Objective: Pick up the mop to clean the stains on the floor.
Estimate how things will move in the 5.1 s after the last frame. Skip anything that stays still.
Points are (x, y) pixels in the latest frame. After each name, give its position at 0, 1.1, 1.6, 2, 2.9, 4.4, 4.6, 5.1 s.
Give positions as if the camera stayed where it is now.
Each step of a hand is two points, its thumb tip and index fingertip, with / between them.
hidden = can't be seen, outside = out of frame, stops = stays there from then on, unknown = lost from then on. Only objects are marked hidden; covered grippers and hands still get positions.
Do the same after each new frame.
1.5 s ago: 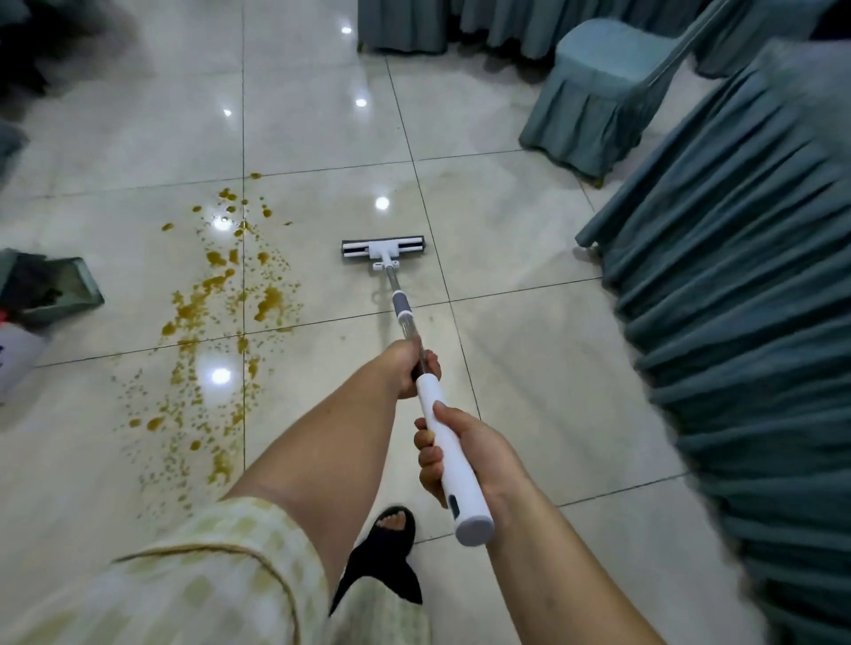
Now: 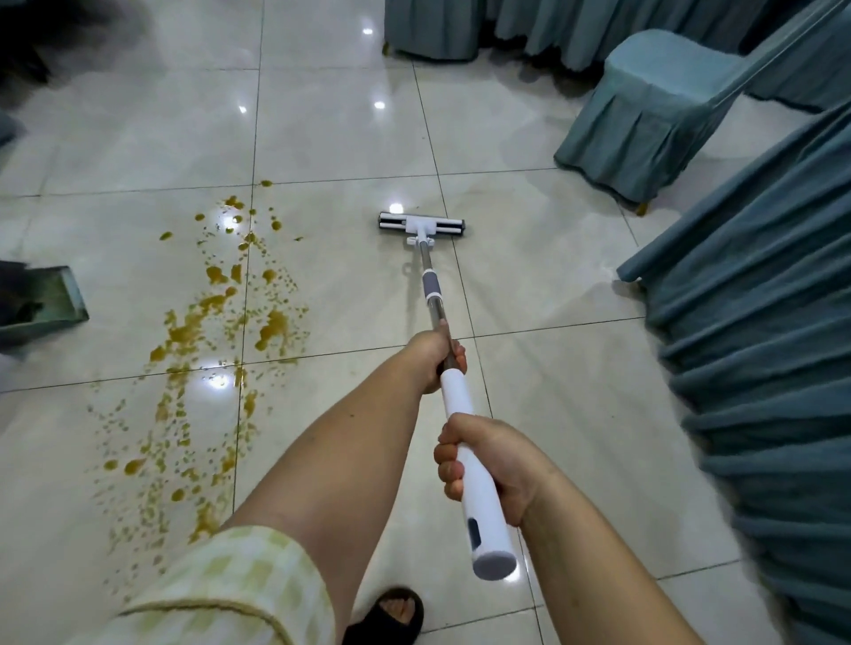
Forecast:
white-handled sponge mop: (435, 298) outside outside hidden hidden hidden hidden hidden
left hand: (448, 324)/(453, 343) outside outside outside unknown
right hand: (441, 445)/(440, 439) outside unknown

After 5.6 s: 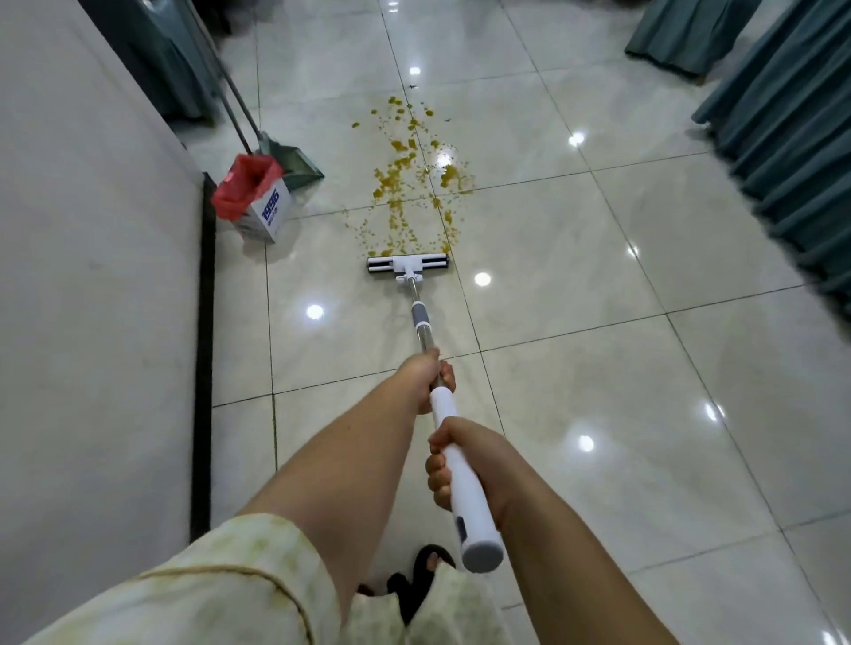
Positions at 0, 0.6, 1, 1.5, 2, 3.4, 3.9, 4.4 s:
white-handled sponge mop: (423, 327) (360, 146) (363, 58) outside outside outside outside outside
left hand: (441, 349)/(441, 363) (389, 191)/(386, 195) (380, 104)/(379, 108) (362, 27)/(362, 28) outside unknown
right hand: (429, 451)/(429, 451) (345, 196)/(348, 194) (343, 78)/(344, 81) outside outside (257, 19)/(254, 16) (313, 28)/(312, 29) (359, 16)/(355, 21)

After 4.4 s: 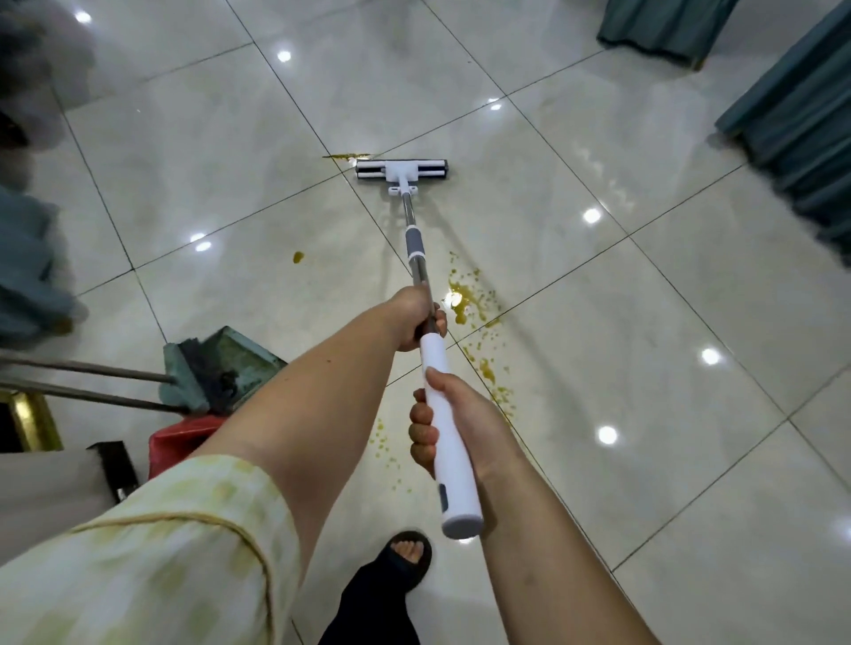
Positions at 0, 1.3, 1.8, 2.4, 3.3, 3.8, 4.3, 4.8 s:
white-handled sponge mop: (418, 259) outside (703, 634) outside outside outside hidden hidden
left hand: (427, 287)/(436, 304) outside (637, 554)/(651, 585) outside outside outside outside unknown

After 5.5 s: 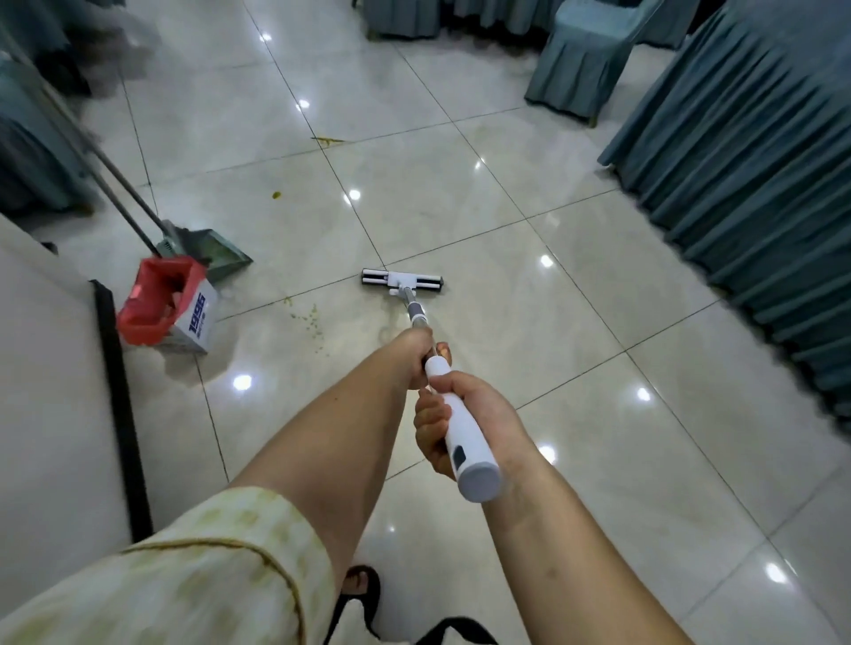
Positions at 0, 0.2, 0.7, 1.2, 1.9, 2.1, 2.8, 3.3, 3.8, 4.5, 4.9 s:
white-handled sponge mop: (419, 321) (431, 252) (462, 126) (421, 101) (381, 181) (368, 234) (303, 377) (324, 521) outside outside outside
left hand: (432, 322)/(436, 344) (442, 273)/(447, 287) (462, 166)/(467, 168) (426, 136)/(432, 142) (387, 215)/(391, 230) (378, 265)/(381, 282) (341, 393)/(342, 411) (354, 495)/(357, 523) outside outside (369, 612)/(368, 642)
right hand: (422, 387)/(435, 398) (439, 297)/(447, 303) (471, 149)/(477, 150) (426, 141)/(429, 141) (366, 238)/(368, 245) (351, 302)/(351, 309) (277, 507)/(278, 526) outside outside outside outside

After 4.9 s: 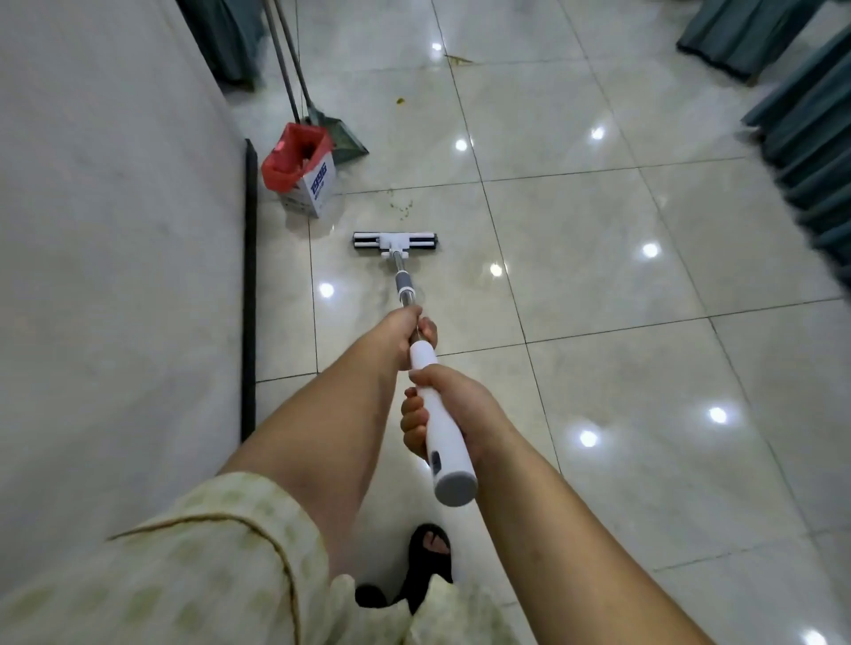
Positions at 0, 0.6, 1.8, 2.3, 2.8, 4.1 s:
white-handled sponge mop: (407, 293) (326, 89) outside outside outside outside
left hand: (427, 311)/(423, 320) (357, 143)/(350, 141) outside outside outside (456, 37)/(449, 38)
right hand: (401, 384)/(403, 395) (294, 119)/(295, 122) outside outside outside outside

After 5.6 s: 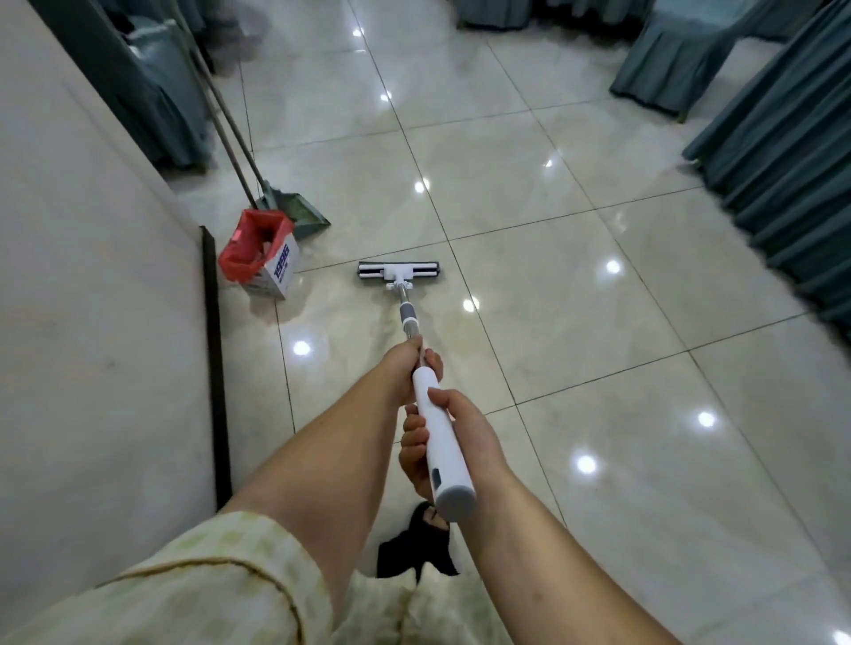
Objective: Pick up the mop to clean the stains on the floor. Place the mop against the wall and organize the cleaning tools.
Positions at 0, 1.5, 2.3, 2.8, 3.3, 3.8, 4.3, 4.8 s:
white-handled sponge mop: (411, 323) outside outside hidden hidden hidden hidden hidden
left hand: (430, 334)/(430, 353) outside outside unknown
right hand: (414, 397)/(408, 417) outside unknown

